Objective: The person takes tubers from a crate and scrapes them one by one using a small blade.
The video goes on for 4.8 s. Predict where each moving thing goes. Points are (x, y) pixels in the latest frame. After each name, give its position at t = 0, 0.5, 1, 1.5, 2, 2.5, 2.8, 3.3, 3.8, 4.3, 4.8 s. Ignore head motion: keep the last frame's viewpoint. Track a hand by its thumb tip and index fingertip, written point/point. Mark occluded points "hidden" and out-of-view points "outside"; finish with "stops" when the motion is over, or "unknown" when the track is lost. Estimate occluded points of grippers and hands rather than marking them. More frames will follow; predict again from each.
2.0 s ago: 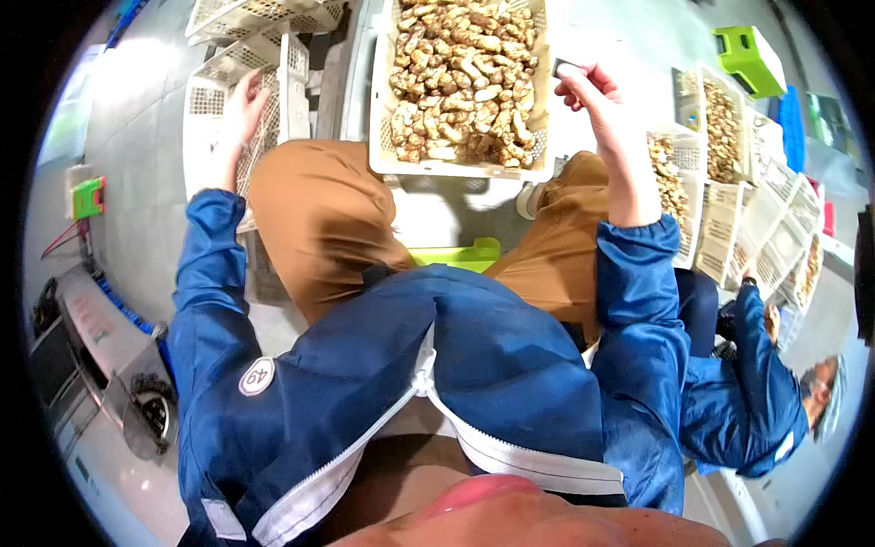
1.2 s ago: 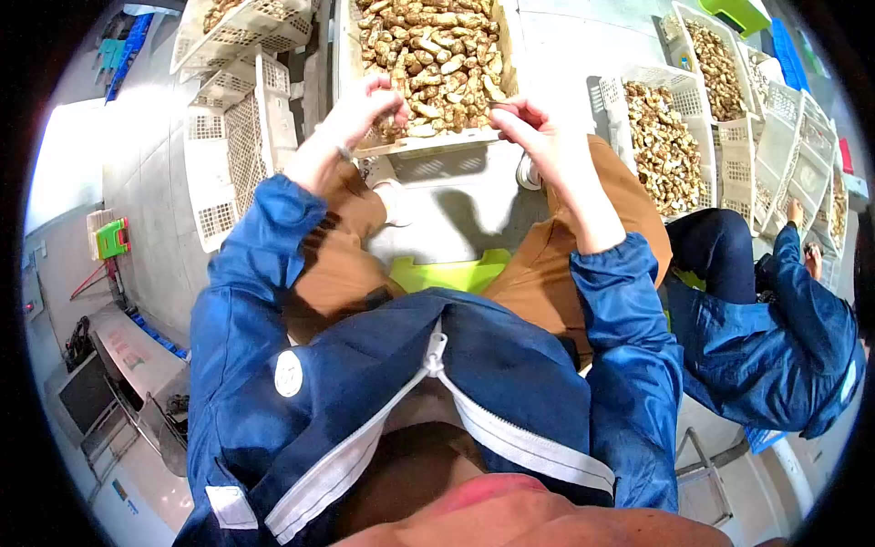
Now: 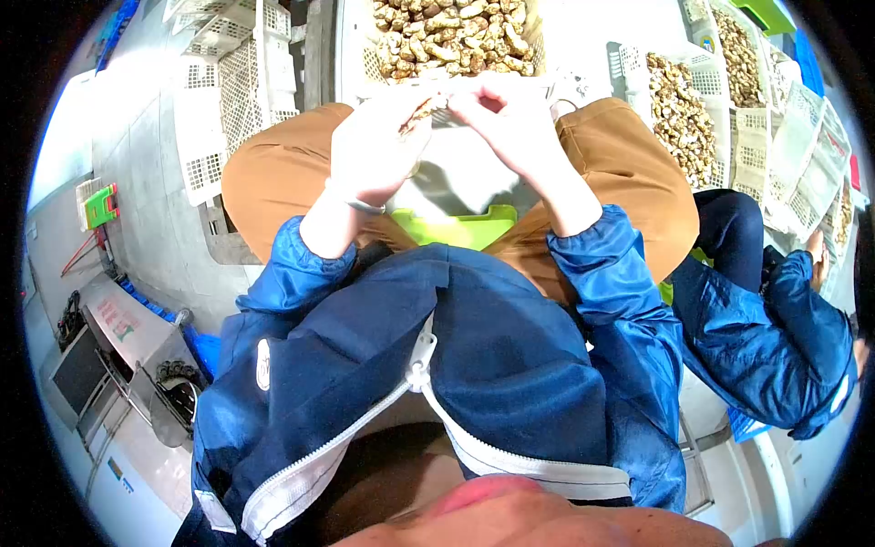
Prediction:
small metal blade: (443, 100) (431, 105) (450, 106) (448, 103) (446, 117) (442, 109) (467, 99) (503, 87) (504, 69) (463, 78) (457, 86)
small tan tuber: (417, 115) (417, 112) (419, 114) (413, 126) (413, 143) (390, 153) (216, 105) (226, 104) (241, 101) (266, 99) (266, 99)
small tan tuber: hidden hidden hidden hidden hidden hidden hidden hidden (438, 42) (413, 99) (429, 93)
left hand: (424, 122)/(435, 90) (418, 119)/(433, 88) (419, 120)/(433, 92) (416, 120)/(429, 111) (413, 136)/(427, 124) (389, 117)/(409, 128) (212, 89)/(218, 79) (440, 49)/(431, 42) (453, 49)/(449, 50) (439, 96)/(446, 70) (430, 106)/(445, 73)
right hand: (450, 106)/(457, 111) (440, 113)/(446, 110) (463, 98)/(457, 101) (453, 113)/(452, 111) (451, 124)/(443, 119) (443, 129)/(438, 122) (467, 111)/(477, 108) (503, 94)/(511, 96) (507, 74)/(509, 82) (475, 87)/(470, 90) (468, 93)/(464, 87)

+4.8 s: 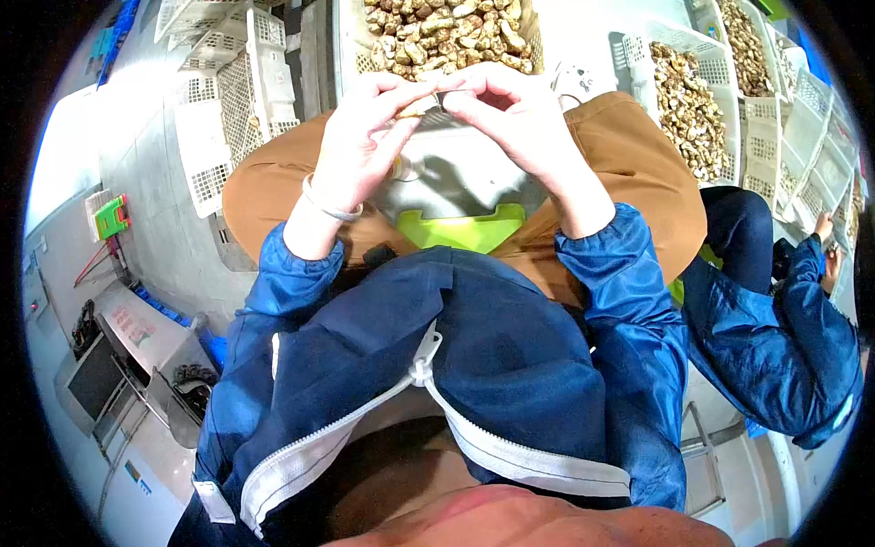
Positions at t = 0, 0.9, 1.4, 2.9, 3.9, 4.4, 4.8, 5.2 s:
small metal blade: (442, 98) (453, 97) (440, 106) (458, 107) (424, 116) (434, 117) (434, 109) (428, 113)
small tan tuber: (414, 108) (420, 123) (413, 143) hidden hidden hidden hidden hidden
left hand: (416, 120)/(429, 85) (416, 112)/(434, 99) (416, 118)/(432, 106) (380, 41)/(374, 42) (423, 131)/(424, 95) (422, 127)/(427, 102) (415, 114)/(432, 100) (403, 106)/(424, 115)
right hand: (452, 106)/(449, 99) (458, 98)/(455, 99) (450, 107)/(448, 106) (458, 113)/(469, 112) (436, 116)/(436, 109) (448, 118)/(448, 116) (446, 113)/(452, 117) (442, 116)/(442, 114)

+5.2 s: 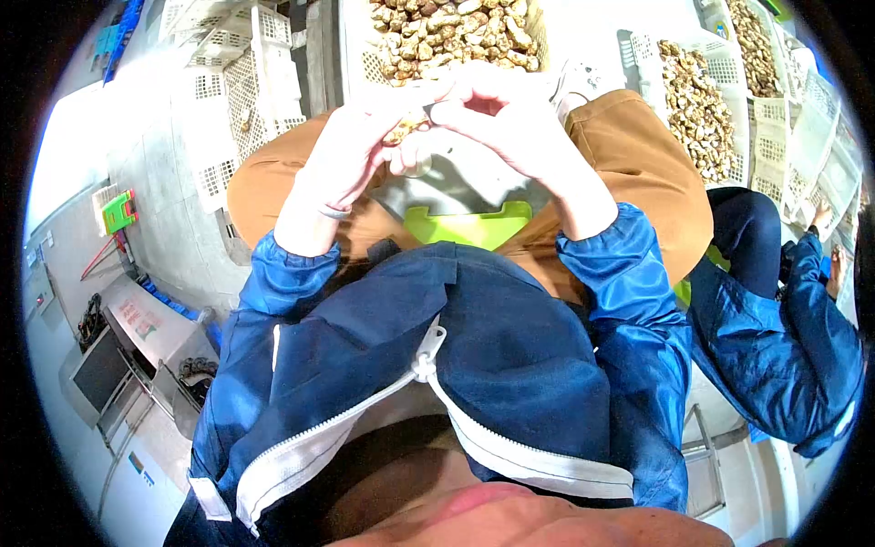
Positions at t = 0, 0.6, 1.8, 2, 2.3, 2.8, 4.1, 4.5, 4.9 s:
small metal blade: (429, 111) (451, 109) (468, 89) (465, 71) (446, 92) (463, 87) (445, 99) (437, 112) (452, 92)
knobby tan tuber: hidden hidden (395, 58) (414, 62) (434, 87) (428, 105) (403, 116) (404, 116) (422, 107)
left hand: (405, 103)/(426, 112) (228, 111)/(225, 101) (392, 37)/(388, 29) (413, 41)/(421, 28) (433, 103)/(439, 72) (441, 121)/(447, 76) (422, 132)/(416, 83) (415, 126)/(411, 83) (415, 116)/(420, 93)
right hand: (443, 114)/(444, 111) (454, 116)/(465, 120) (473, 97)/(478, 98) (471, 82)/(473, 82) (454, 105)/(457, 95) (473, 97)/(472, 98) (459, 105)/(454, 103) (454, 117)/(448, 103) (461, 102)/(459, 101)

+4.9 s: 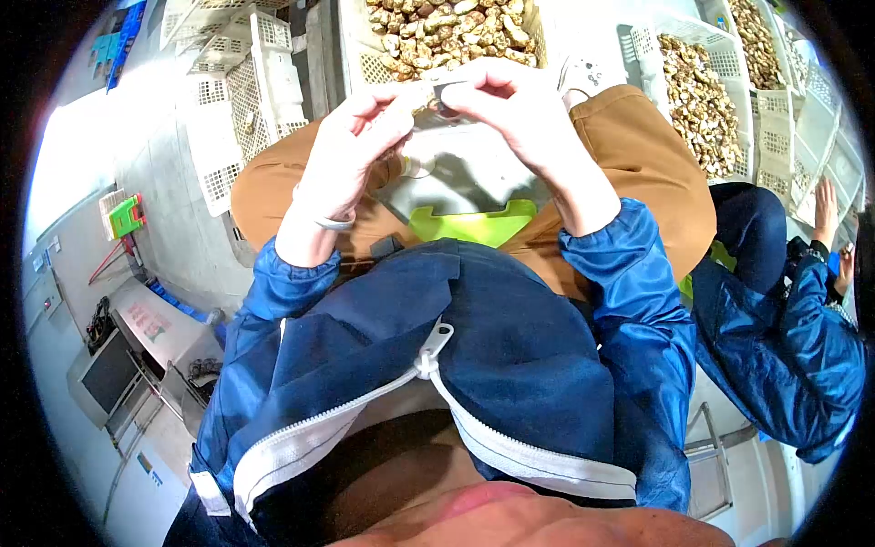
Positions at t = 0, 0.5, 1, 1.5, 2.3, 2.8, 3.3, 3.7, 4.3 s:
small metal blade: (440, 93) (429, 107) (439, 100) (432, 110) (404, 134) (437, 140) (460, 114) (446, 85) (435, 91)
knobby tan tuber: (407, 109) (404, 122) (396, 149) (387, 154) (363, 167) (226, 131) (244, 146) stops
small tan tuber: hidden hidden hidden hidden hidden hidden (426, 60) (416, 80) (417, 88)
left hand: (405, 118)/(411, 95) (402, 121)/(415, 101) (407, 116)/(422, 97) (388, 112)/(420, 116) (361, 135)/(393, 143) (222, 117)/(229, 110) (425, 66)/(433, 56) (402, 65)/(418, 58) (413, 95)/(415, 81)
right hand: (449, 102)/(448, 101) (441, 110)/(440, 112) (441, 106)/(442, 105) (440, 112)/(436, 106) (414, 134)/(423, 136) (437, 141)/(452, 136) (465, 115)/(472, 112) (455, 97)/(462, 93) (449, 96)/(445, 92)

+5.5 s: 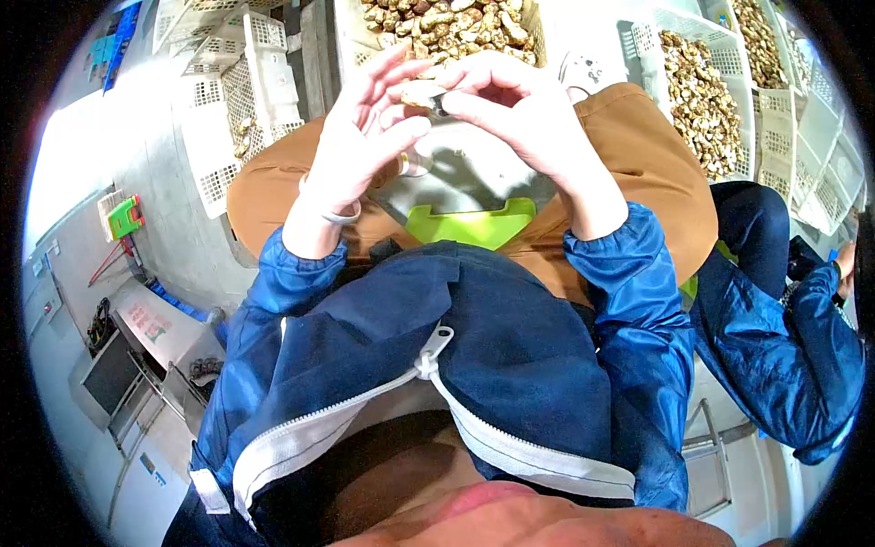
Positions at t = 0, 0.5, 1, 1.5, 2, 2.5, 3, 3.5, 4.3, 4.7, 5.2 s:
small metal blade: (439, 104) (442, 94) (432, 104) (452, 110) (479, 90) (429, 107) (450, 91) (446, 99) (447, 96) (432, 110) (437, 103)
small tan tuber: hidden hidden hidden hidden (435, 25) (412, 110) (416, 108) (420, 107) (412, 127) (400, 136) (378, 154)
left hand: (423, 110)/(402, 46) (413, 118)/(414, 83) (411, 121)/(387, 79) (316, 56)/(315, 32) (452, 25)/(447, 12) (424, 129)/(436, 95) (415, 130)/(434, 83) (403, 127)/(431, 90) (419, 108)/(431, 113) (404, 104)/(430, 123) (381, 126)/(417, 140)
right hand: (451, 105)/(454, 101) (455, 97)/(451, 95) (448, 99)/(445, 97) (455, 114)/(466, 116) (486, 89)/(495, 93) (444, 113)/(445, 102) (458, 104)/(461, 100) (456, 100)/(454, 99) (459, 91)/(452, 94) (447, 107)/(449, 108) (451, 105)/(455, 108)

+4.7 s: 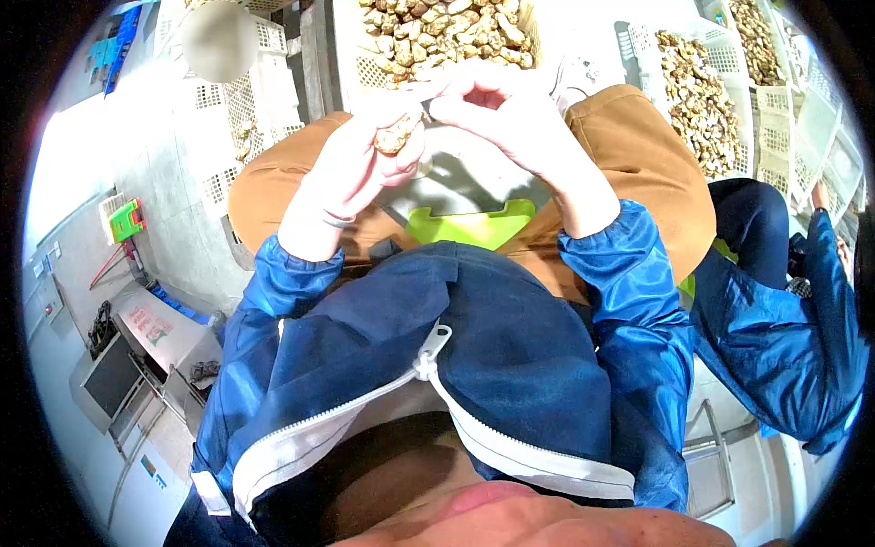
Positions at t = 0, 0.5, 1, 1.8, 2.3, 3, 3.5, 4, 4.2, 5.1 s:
small metal blade: (427, 108) (432, 102) (445, 97) (436, 80) (450, 85) (439, 86) (439, 91) (427, 99) (458, 95) (476, 74)
small tan tuber: (396, 134) (375, 152) hidden hidden hidden hidden hidden hidden hidden hidden
small tan tuber: hidden hidden hidden (415, 74) (418, 90) (408, 93) (412, 93) (400, 102) (302, 107) hidden
left hand: (400, 103)/(426, 122) (378, 125)/(412, 138) (296, 48)/(297, 37) (392, 66)/(416, 58) (412, 99)/(418, 69) (421, 109)/(390, 47) (412, 104)/(415, 73) (409, 115)/(405, 80) (307, 118)/(303, 96) outside
right hand: (442, 105)/(443, 106) (446, 103)/(450, 106) (448, 104)/(464, 105) (449, 93)/(455, 83) (458, 92)/(461, 89) (450, 94)/(450, 88) (453, 90)/(452, 91) (442, 100)/(440, 99) (461, 103)/(470, 107) (486, 77)/(493, 81)

